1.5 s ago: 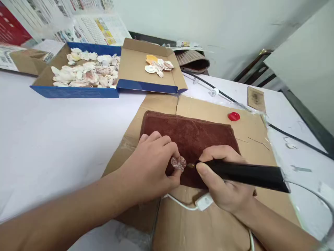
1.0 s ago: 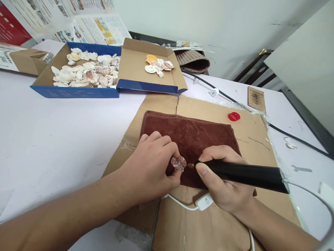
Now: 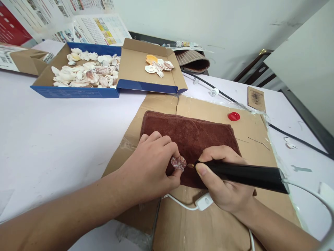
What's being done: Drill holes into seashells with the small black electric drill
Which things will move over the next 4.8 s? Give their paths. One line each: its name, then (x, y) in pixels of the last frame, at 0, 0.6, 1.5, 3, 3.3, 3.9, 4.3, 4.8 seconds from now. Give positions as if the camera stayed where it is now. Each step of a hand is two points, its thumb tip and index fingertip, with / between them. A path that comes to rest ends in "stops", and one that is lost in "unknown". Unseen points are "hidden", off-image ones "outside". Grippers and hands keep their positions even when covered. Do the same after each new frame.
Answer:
right hand: (196, 160)/(201, 164) (195, 160)/(201, 165) (195, 160)/(200, 164) (196, 160)/(201, 164) (196, 160)/(202, 166) (197, 160)/(202, 166) (195, 162)/(205, 170) (195, 158)/(203, 169)

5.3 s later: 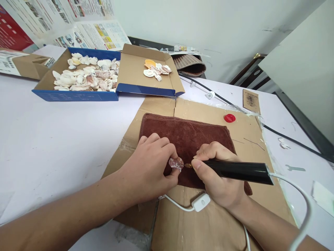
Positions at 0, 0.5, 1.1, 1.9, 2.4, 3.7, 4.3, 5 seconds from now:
small black electric drill: (232, 170) (237, 174) (263, 154) (244, 165) (239, 169) (232, 178) (232, 178) (234, 180)
left hand: (173, 167)/(172, 166) (173, 167)/(172, 166) (176, 165)/(172, 158) (174, 165)/(176, 162) (175, 166)/(174, 160) (175, 166)/(174, 163) (174, 167)/(173, 165) (174, 166)/(171, 166)
right hand: (191, 158)/(198, 168) (193, 159)/(203, 169) (229, 132)/(229, 137) (208, 151)/(217, 148) (201, 161)/(209, 162) (197, 165)/(204, 169) (198, 165)/(205, 170) (198, 165)/(203, 172)

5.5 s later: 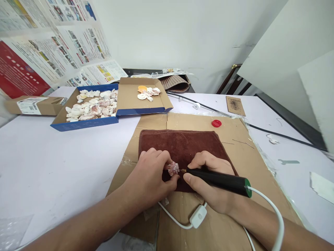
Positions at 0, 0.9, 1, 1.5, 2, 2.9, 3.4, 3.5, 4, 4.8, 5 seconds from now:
small black electric drill: (217, 180) (204, 155) (204, 154) (211, 169) (204, 197) (199, 195) (206, 198) (205, 203) (209, 183) (225, 174) (223, 166)
left hand: (171, 174)/(168, 173) (171, 173)/(169, 173) (172, 173)/(169, 172) (171, 174)/(168, 174) (171, 174)/(169, 174) (169, 177)/(172, 176) (172, 175)/(171, 173) (172, 174)/(171, 173) (173, 174)/(174, 175) (173, 176)/(175, 171) (171, 174)/(174, 169)
right hand: (190, 169)/(195, 175) (181, 160)/(182, 159) (182, 157)/(183, 158) (189, 165)/(190, 170) (182, 176)/(178, 181) (176, 178)/(171, 180) (185, 179)/(176, 183) (182, 180)/(174, 183) (182, 171)/(179, 174) (194, 161)/(192, 149) (196, 155)/(199, 145)

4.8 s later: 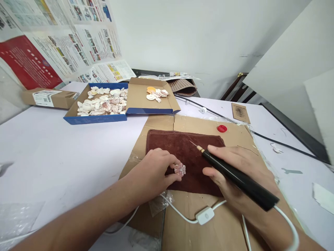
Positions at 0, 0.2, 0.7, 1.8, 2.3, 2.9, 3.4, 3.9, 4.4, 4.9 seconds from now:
small black electric drill: (236, 176) (233, 169) (229, 191) (221, 166) (225, 173) (213, 207) (216, 184) (223, 168) (221, 164) (218, 180)
left hand: (179, 176)/(182, 171) (177, 174)/(180, 169) (178, 173)/(180, 171) (177, 170)/(180, 173) (178, 170)/(178, 172) (177, 169)/(178, 173) (175, 173)/(182, 174) (175, 173)/(184, 170) (175, 170)/(178, 169) (173, 169)/(177, 167)
right hand: (204, 162)/(204, 150) (205, 156)/(210, 147) (203, 174)/(202, 180) (198, 165)/(199, 162) (202, 169)/(198, 169) (194, 184)/(186, 185) (193, 172)/(191, 173) (200, 162)/(197, 162) (199, 162)/(196, 160) (197, 172)/(190, 169)

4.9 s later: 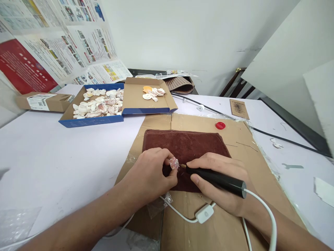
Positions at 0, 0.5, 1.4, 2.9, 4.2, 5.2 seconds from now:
small black electric drill: (215, 178) (225, 181) (213, 188) (218, 165) (217, 183) (247, 166)
left hand: (171, 168)/(175, 167) (170, 164)/(174, 165) (171, 166)/(174, 166) (174, 162)/(178, 164) (172, 164)/(176, 164) (173, 168)/(176, 164)
right hand: (195, 171)/(187, 169) (199, 169)/(192, 169) (192, 175)/(184, 172) (197, 160)/(191, 160) (196, 172)/(188, 171) (210, 153)/(217, 142)

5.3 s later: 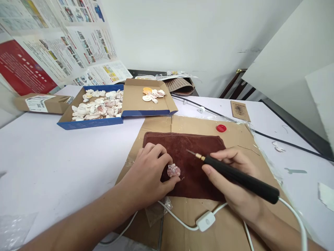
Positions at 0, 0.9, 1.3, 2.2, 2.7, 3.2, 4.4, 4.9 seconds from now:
small black electric drill: (238, 177) (220, 171) (220, 172) (220, 173) (219, 174) (218, 187) (221, 192) (221, 181)
left hand: (174, 172)/(171, 169) (176, 176)/(173, 171) (176, 175)/(173, 171) (176, 175)/(172, 171) (176, 175)/(172, 171) (173, 175)/(174, 172) (173, 175)/(174, 172) (170, 172)/(182, 168)
right hand: (204, 162)/(214, 160) (193, 169)/(202, 173) (193, 169)/(204, 175) (193, 170)/(205, 175) (193, 169)/(204, 176) (189, 177)/(189, 176) (191, 180)/(196, 182) (192, 176)/(196, 176)

